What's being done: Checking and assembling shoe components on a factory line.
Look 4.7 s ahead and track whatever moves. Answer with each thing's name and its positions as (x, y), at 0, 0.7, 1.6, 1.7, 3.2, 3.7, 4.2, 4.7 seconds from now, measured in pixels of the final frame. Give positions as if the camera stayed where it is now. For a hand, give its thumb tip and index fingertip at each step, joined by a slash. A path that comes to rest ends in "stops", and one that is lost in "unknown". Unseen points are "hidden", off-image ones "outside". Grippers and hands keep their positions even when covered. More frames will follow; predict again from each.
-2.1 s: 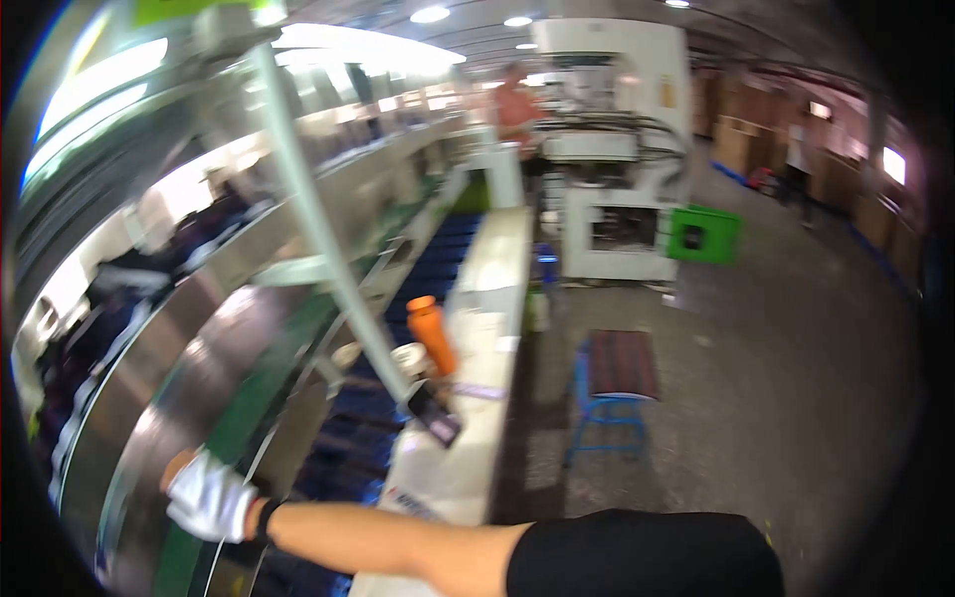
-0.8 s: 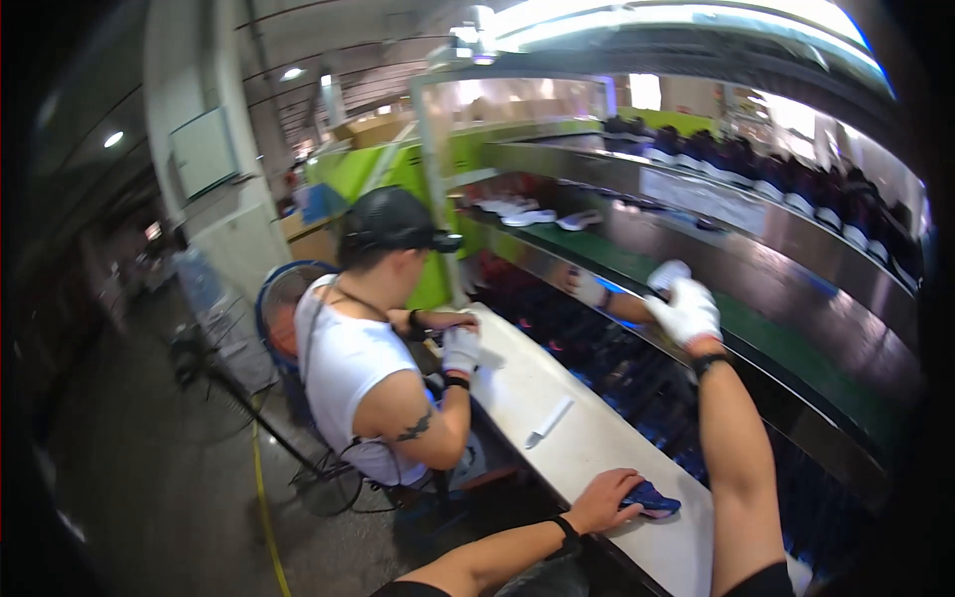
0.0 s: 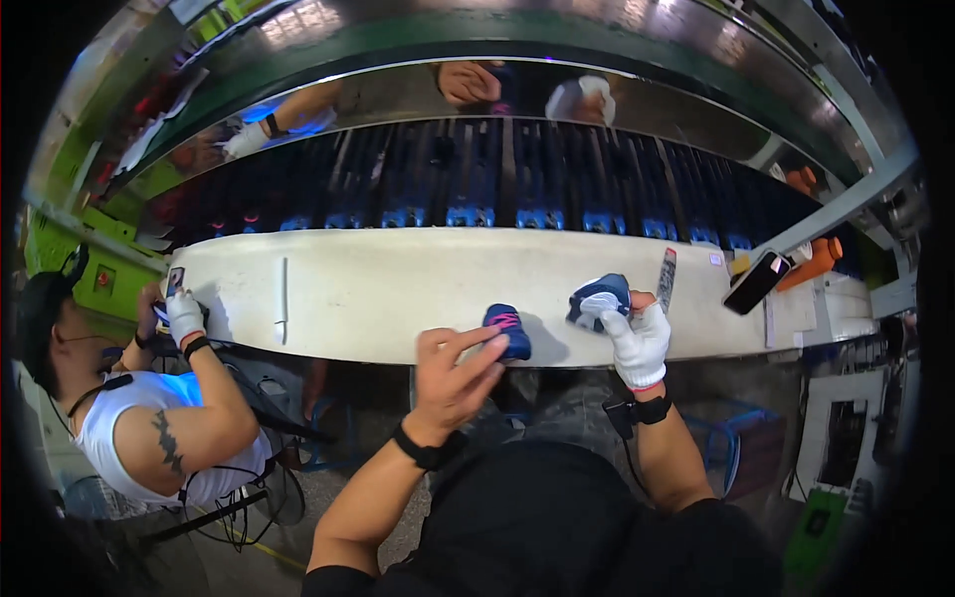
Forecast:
navy shoe upper with pink laces: (507, 331) (514, 340) (465, 352) (464, 352) (503, 366) (504, 372) (486, 386) (441, 334)
white and navy shoe sole: (600, 301) (521, 373) (471, 377) (470, 376) (487, 409) (489, 406) (491, 405) (452, 338)
left hand: (494, 362)/(502, 334) (518, 382)/(491, 378) (482, 404)/(455, 326) (476, 405)/(448, 330) (509, 413)/(486, 404) (476, 398)/(469, 374) (454, 408)/(451, 377) (457, 373)/(443, 313)
right hand: (600, 317)/(609, 304) (524, 382)/(542, 365) (488, 391)/(501, 373) (492, 390)/(503, 372) (503, 430)/(510, 377) (514, 429)/(522, 393) (581, 311)/(537, 337) (460, 317)/(462, 287)

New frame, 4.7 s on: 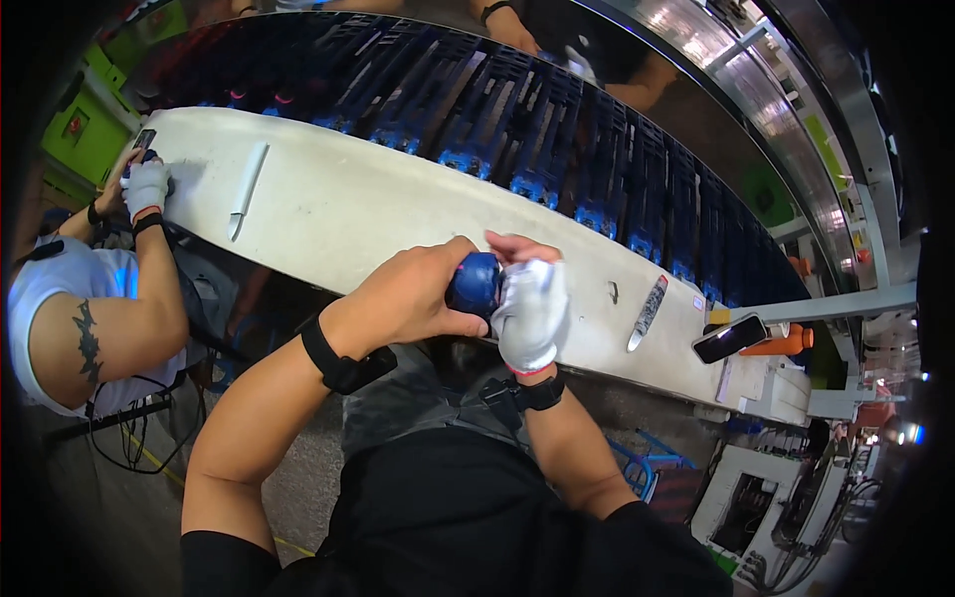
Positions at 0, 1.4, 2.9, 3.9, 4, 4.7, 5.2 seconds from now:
navy shoe upper with pink laces: (475, 284) (430, 323) hidden hidden hidden hidden hidden
white and navy shoe sole: (503, 291) (438, 353) hidden hidden hidden hidden hidden
navy shoe upper with pink laces: hidden hidden hidden (350, 102) (348, 101) (375, 235) (479, 284)
left hand: (475, 332)/(478, 263) (442, 385)/(424, 285) (366, 203)/(359, 212) (355, 118)/(342, 92) (357, 115)/(345, 91) (438, 247)/(442, 208) (476, 301)/(506, 267)
right hand: (512, 272)/(516, 242) (447, 348)/(454, 295) unknown

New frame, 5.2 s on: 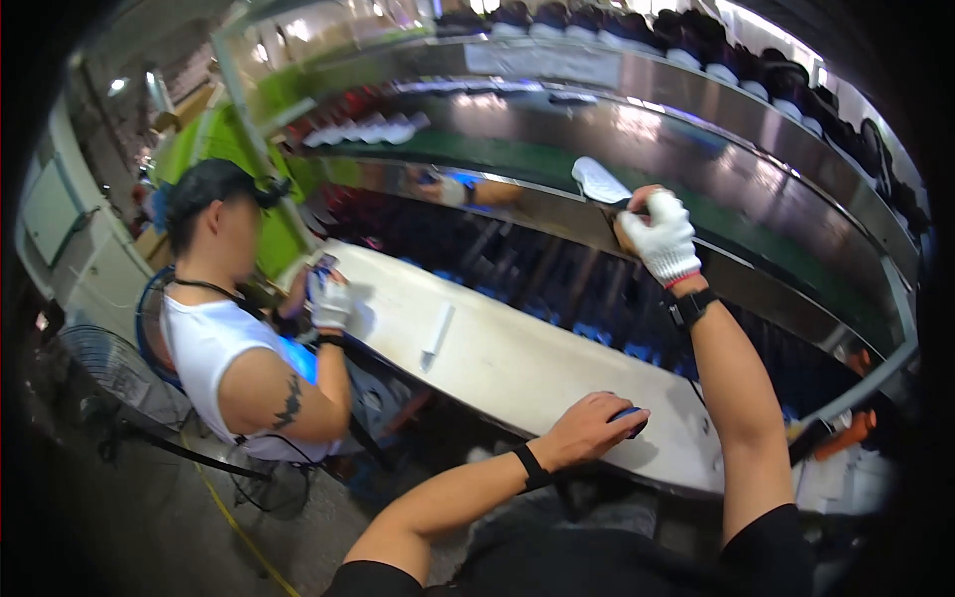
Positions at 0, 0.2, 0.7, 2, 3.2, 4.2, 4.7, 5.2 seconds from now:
navy shoe upper with pink laces: (628, 421) (642, 444) (629, 437) (620, 442) (573, 448) (637, 455) (627, 460) (597, 436)
white and navy shoe sole: (603, 184) (718, 301) (697, 424) (619, 463) (572, 466) (637, 477) (619, 482) (623, 439)
left hand: (624, 432)/(646, 409) (641, 467)/(662, 447) (615, 455)/(624, 435) (612, 472)/(599, 455) (570, 479)/(564, 434) (626, 488)/(624, 469) (599, 481)/(607, 452) (596, 457)/(604, 413)
right hand: (623, 219)/(636, 213) (718, 348)/(731, 344) (695, 434)/(702, 424) (606, 474)/(635, 471) (580, 480)/(597, 469) (617, 496)/(648, 454) (615, 495)/(640, 472) (596, 465)/(618, 397)

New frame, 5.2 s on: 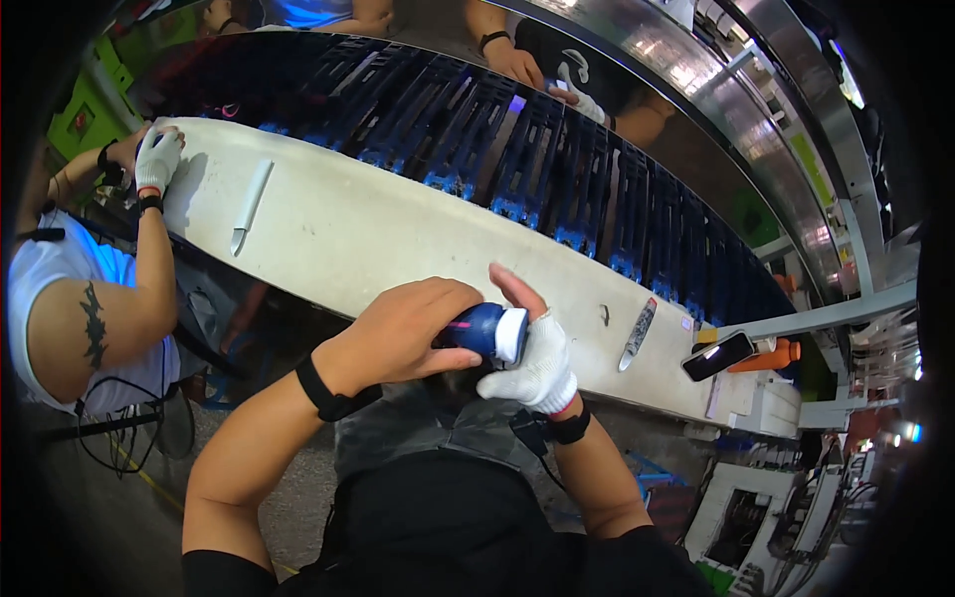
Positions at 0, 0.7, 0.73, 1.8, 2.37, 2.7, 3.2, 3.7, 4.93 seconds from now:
navy shoe upper with pink laces: (473, 333) (495, 287) (501, 289) (428, 360) (416, 338) (627, 140) hidden hidden hidden
white and navy shoe sole: (510, 337) (516, 303) (520, 303) (443, 385) (445, 355) (620, 170) hidden hidden hidden
left hand: (474, 363)/(482, 300) (489, 327)/(472, 271) (492, 329)/(476, 275) (439, 410)/(418, 343) (417, 360)/(401, 324) (380, 255)/(367, 264) (393, 268)/(373, 282) (414, 198)/(409, 196) (448, 268)/(459, 245)
right hand: (475, 374)/(502, 277) (541, 266)/(523, 256) (539, 267)/(523, 257) (451, 386)/(456, 344) (442, 369)/(462, 313) (691, 167)/(684, 169) outside (473, 27)/outside outside

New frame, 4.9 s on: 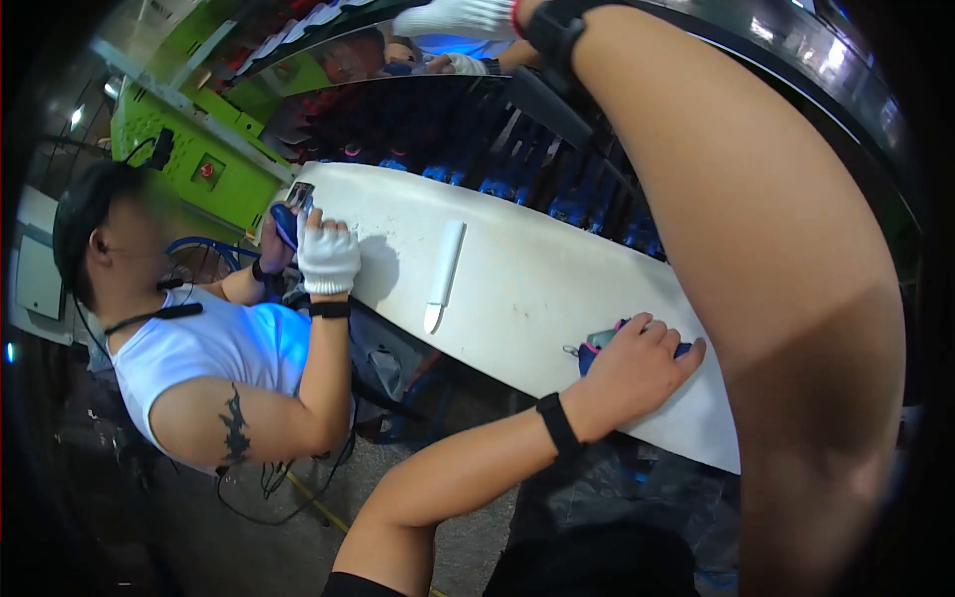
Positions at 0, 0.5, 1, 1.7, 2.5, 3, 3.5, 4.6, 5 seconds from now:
navy shoe upper with pink laces: (627, 351) (700, 380) (707, 386) (731, 476) (710, 479) (703, 475) (650, 466) (711, 495) (701, 500)
white and navy shoe sole: hidden hidden hidden (816, 489) (709, 536) (700, 527) (653, 515) (699, 548) (691, 563)
left hand: (682, 368)/(694, 340) (722, 411)/(762, 359) (718, 411)/(747, 374) (712, 501)/(728, 481) (692, 529)/(667, 517) (684, 522)/(667, 502) (632, 527)/(657, 439) (686, 534)/(685, 523) (671, 545)/(667, 552)

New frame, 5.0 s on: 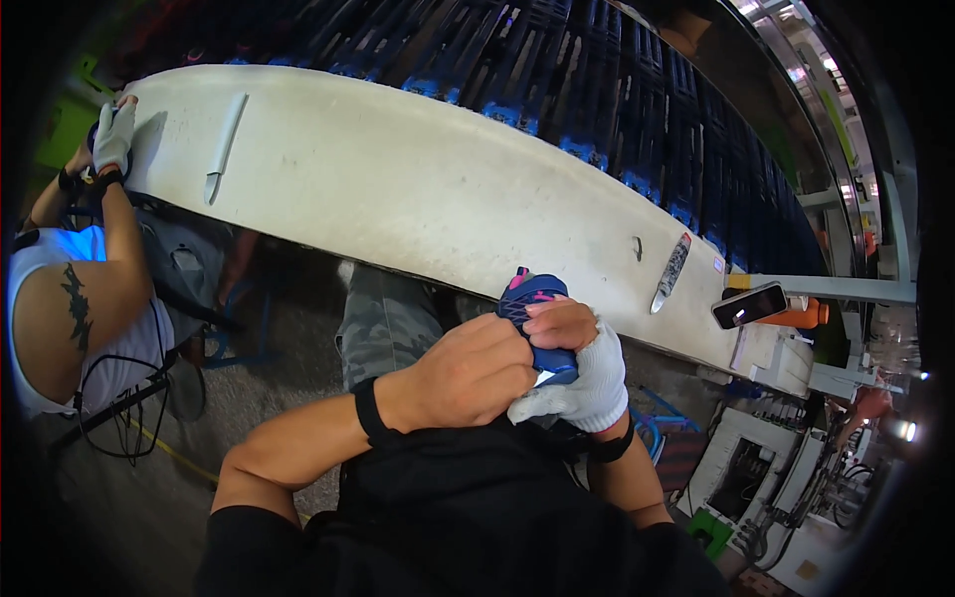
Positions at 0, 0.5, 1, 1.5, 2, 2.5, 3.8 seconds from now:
navy shoe upper with pink laces: (537, 316) (541, 320) (498, 268) (499, 212) (599, 259) (505, 290) (532, 299)
white and navy shoe sole: (549, 378) (531, 358) (540, 273) (529, 236) (617, 254) (509, 325) (527, 337)
left hand: (520, 376)/(518, 380) (489, 349)/(504, 319) (491, 306)/(510, 234) (507, 253)/(482, 188) (582, 286)/(585, 230) (492, 379)/(518, 267) (545, 372)/(573, 280)
right hand: (504, 404)/(542, 340) (526, 381)/(550, 354) (498, 323)/(521, 203) (559, 192)/(541, 176) (637, 222)/(597, 174) (515, 321)/(531, 266) (503, 338)/(539, 305)

